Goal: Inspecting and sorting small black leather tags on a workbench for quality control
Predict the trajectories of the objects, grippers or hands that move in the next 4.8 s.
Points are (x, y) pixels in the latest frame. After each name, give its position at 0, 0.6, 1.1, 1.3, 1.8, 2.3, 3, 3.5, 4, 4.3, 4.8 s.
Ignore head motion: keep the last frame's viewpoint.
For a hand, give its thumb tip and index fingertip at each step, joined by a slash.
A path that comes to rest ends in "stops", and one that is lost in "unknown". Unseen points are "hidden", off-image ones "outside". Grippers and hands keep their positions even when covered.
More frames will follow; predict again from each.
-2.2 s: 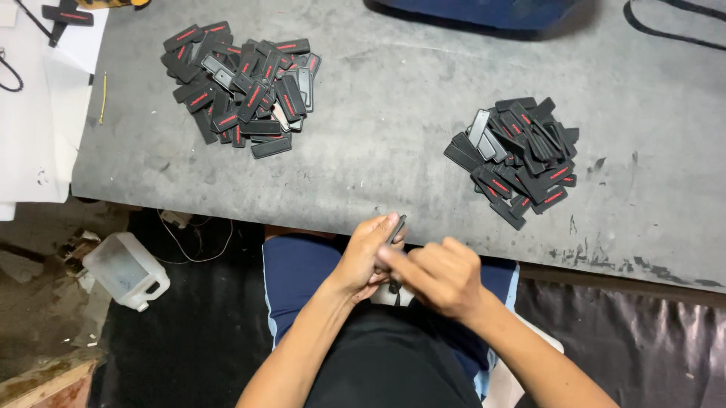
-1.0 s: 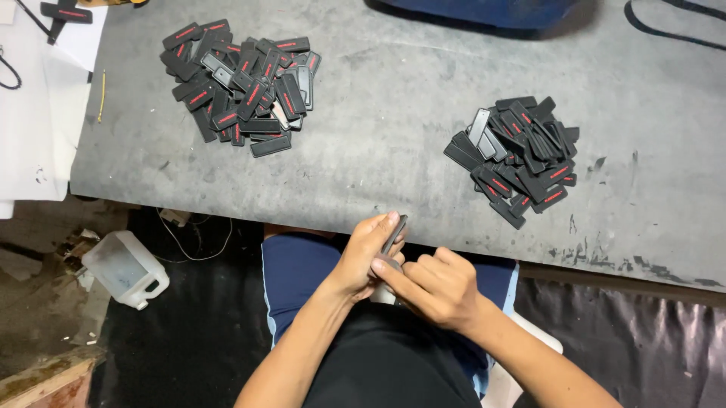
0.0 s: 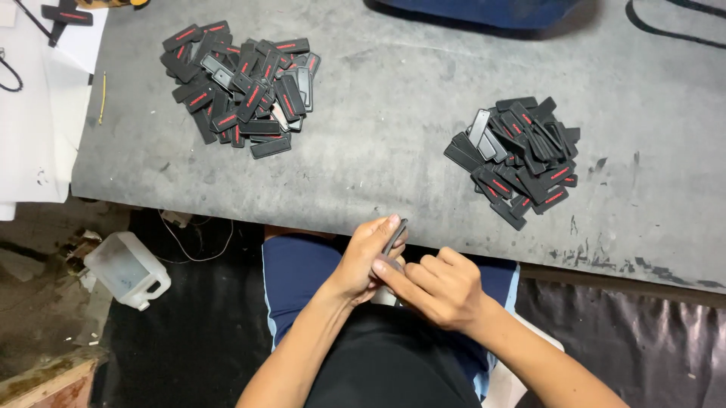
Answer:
black leather tag with red logo: (392, 239) (385, 254) (383, 250) (387, 255) (392, 259) (402, 247) (405, 254) (402, 252) (400, 250) (394, 246) (393, 243)
small piece of brown sandpaper: (390, 264) (400, 231) (398, 232) (404, 231) (422, 227) (420, 261) (413, 254) (409, 253) (408, 251) stops
left hand: (398, 215)/(400, 244) (395, 215)/(400, 241) (394, 213)/(399, 239) (395, 216)/(399, 246) (394, 226)/(395, 258) (401, 249)/(406, 252) (415, 255)/(417, 261) (414, 253)/(415, 263) (410, 252)/(415, 256) (394, 240)/(402, 246) (394, 243)/(406, 247)
right hand: (394, 280)/(381, 265) (410, 243)/(403, 220) (403, 251)/(397, 226) (413, 248)/(406, 221) (430, 242)/(423, 216) (426, 273)/(425, 248) (426, 266)/(416, 242) (423, 266)/(413, 242) (423, 263)/(411, 240) (416, 267)/(409, 243) (413, 262)/(408, 238)

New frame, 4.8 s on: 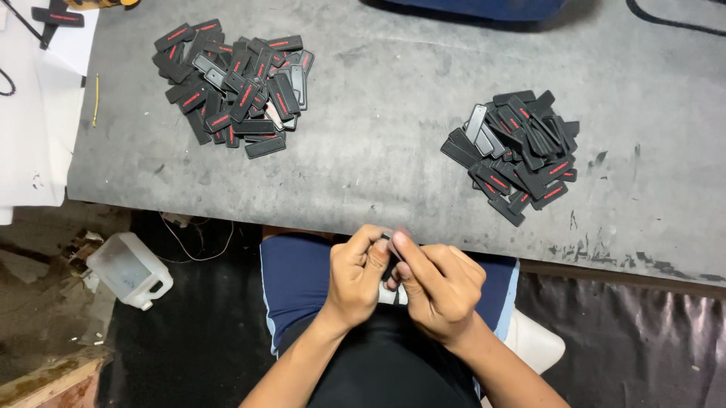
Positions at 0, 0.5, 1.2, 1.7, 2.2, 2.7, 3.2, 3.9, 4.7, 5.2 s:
black leather tag with red logo: (387, 243) (387, 248) (388, 250) (366, 239) (387, 259) (367, 227) (386, 237) (384, 249) (381, 247) (379, 247)
small piece of brown sandpaper: (396, 249) (394, 250) (395, 254) (395, 272) (433, 258) (375, 277) (374, 270) hidden hidden hidden
left hand: (387, 243)/(400, 246) (388, 250)/(402, 253) (395, 257)/(396, 270) (360, 231)/(370, 246) (396, 259)/(400, 261) (357, 204)/(371, 236) (385, 216)/(391, 246) (390, 226)/(394, 245) (386, 223)/(385, 243) (385, 221)/(384, 241)
right hand: (406, 261)/(401, 237) (407, 263)/(399, 240) (410, 264)/(395, 241) (409, 287)/(395, 265) (408, 266)/(439, 206) (374, 279)/(370, 262) (381, 286)/(371, 259) (396, 271)/(384, 248) (399, 256)/(388, 235) (401, 256)/(388, 232)

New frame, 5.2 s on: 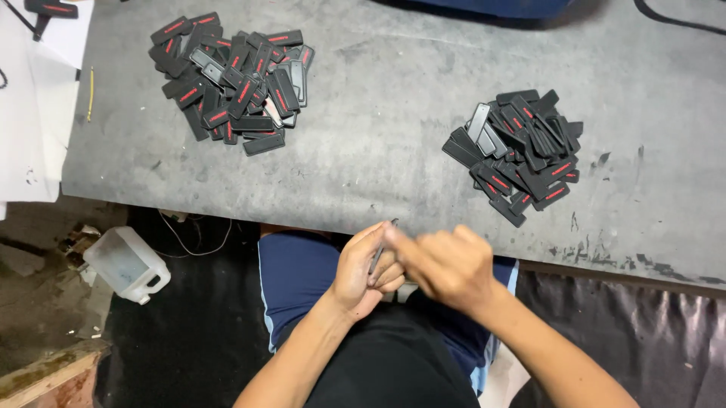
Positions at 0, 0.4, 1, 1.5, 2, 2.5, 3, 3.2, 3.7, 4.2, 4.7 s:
black leather tag with red logo: (380, 248) (386, 237) (378, 246) (388, 232) (386, 235) (385, 240) (383, 252) (386, 253) (394, 263) (389, 251) (392, 253)
small piece of brown sandpaper: hidden hidden hidden hidden hidden hidden (404, 228) (416, 222) (446, 206) (407, 264) (406, 262)
left hand: (387, 221)/(386, 242) (390, 219)/(393, 240) (385, 221)/(382, 240) (386, 220)/(394, 237) (388, 217)/(394, 236) (389, 221)/(394, 240) (396, 220)/(396, 242) (395, 224)/(396, 247) (397, 237)/(402, 265) (392, 250)/(396, 258) (396, 256)/(404, 260)
right hand: (404, 259)/(390, 234) (393, 274)/(381, 253) (400, 253)/(388, 228) (396, 272)/(381, 250) (387, 286)/(371, 266) (395, 276)/(382, 249) (416, 243)/(409, 218) (408, 271)/(398, 247) (455, 222)/(447, 196) (421, 277)/(411, 252) (419, 277)/(407, 248)

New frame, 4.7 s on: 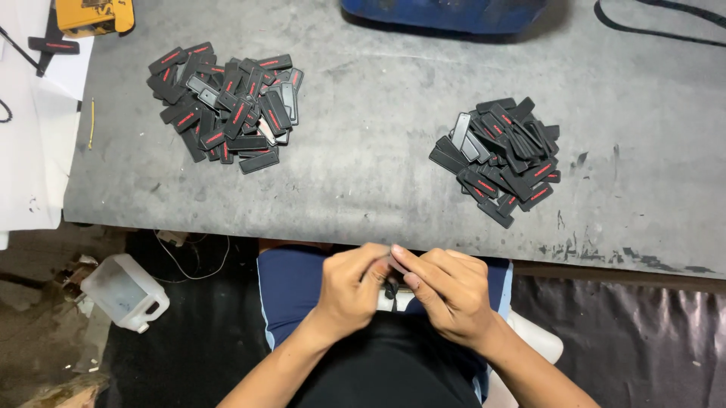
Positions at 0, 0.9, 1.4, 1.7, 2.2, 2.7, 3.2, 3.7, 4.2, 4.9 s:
black leather tag with red logo: (383, 256) (386, 257) (359, 251) (389, 269) (370, 264) (347, 256) (373, 254) (367, 248) (253, 137) (253, 150)
small piece of brown sandpaper: (397, 263) (399, 266) (439, 271) (439, 273) (433, 277) (400, 263) (410, 240) (395, 239) (453, 213) (502, 184)
left hand: (387, 258)/(395, 262) (390, 256)/(400, 259) (352, 248)/(367, 254) (393, 267)/(396, 264) (386, 274)/(376, 265) (365, 260)/(347, 260) (396, 275)/(387, 248) (346, 240)/(354, 225) (266, 148)/(250, 134) (391, 210)/(389, 234)
right hand: (410, 276)/(397, 249) (414, 278)/(401, 253) (434, 287)/(427, 243) (409, 279)/(439, 224) (410, 277)/(423, 246) (409, 273)/(403, 258) (400, 254)/(402, 220) (384, 258)/(380, 232) (441, 211)/(463, 186) (494, 186)/(522, 162)

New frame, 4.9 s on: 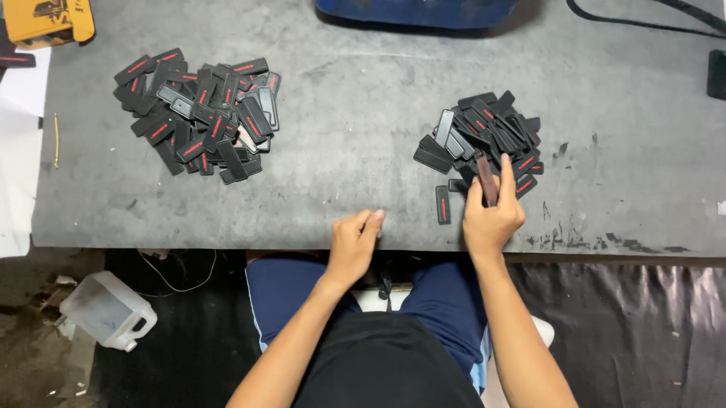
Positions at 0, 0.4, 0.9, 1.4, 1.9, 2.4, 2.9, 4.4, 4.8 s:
small piece of brown sandpaper: (487, 180) (426, 224) (397, 240) (421, 232) (422, 223) (404, 249) (378, 277) (374, 276) (389, 247)
black leather tag with red logo: hidden (393, 222) (388, 261) (381, 260) (385, 266) (382, 255) (383, 247) (383, 258) (378, 274)
left hand: (379, 214)/(378, 237) (382, 203)/(393, 223) (392, 222)/(402, 240) (384, 231)/(393, 256) (388, 237)/(396, 258) (384, 225)/(394, 254) (380, 228)/(387, 250) (382, 238)/(387, 263) (382, 235)/(388, 261)
right hand: (480, 182)/(505, 158) (411, 222)/(428, 194) (401, 254)/(397, 232) (430, 241)/(422, 208) (402, 235)/(417, 189) (374, 284)/(403, 214) (386, 290)/(376, 269) (396, 287)/(375, 270) (400, 263)/(388, 241)

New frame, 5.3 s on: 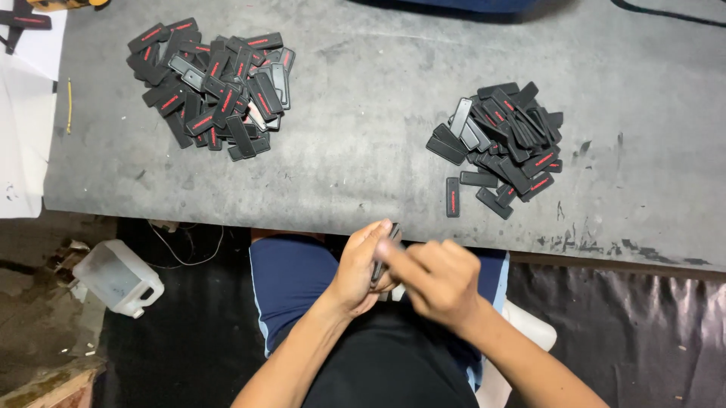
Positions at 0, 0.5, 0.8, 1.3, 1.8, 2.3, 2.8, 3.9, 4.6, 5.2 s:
small piece of brown sandpaper: (381, 250) (372, 270) (372, 282) (367, 283) (381, 236) (382, 248) (368, 281) (397, 260) (391, 260) (388, 252)
left hand: (388, 221)/(382, 250) (384, 220)/(388, 244) (383, 219)/(386, 245) (382, 217)/(378, 247) (385, 219)/(388, 241) (384, 218)/(389, 240) (381, 215)/(385, 240) (391, 259)/(396, 257) (380, 257)/(386, 261) (388, 259)/(394, 257)
right hand: (404, 268)/(384, 245) (388, 290)/(372, 267) (383, 301)/(367, 281) (384, 301)/(360, 279) (392, 257)/(382, 233) (397, 268)/(382, 243) (387, 286)/(367, 273) (411, 272)/(401, 249) (405, 273)/(392, 248) (403, 268)/(390, 242)

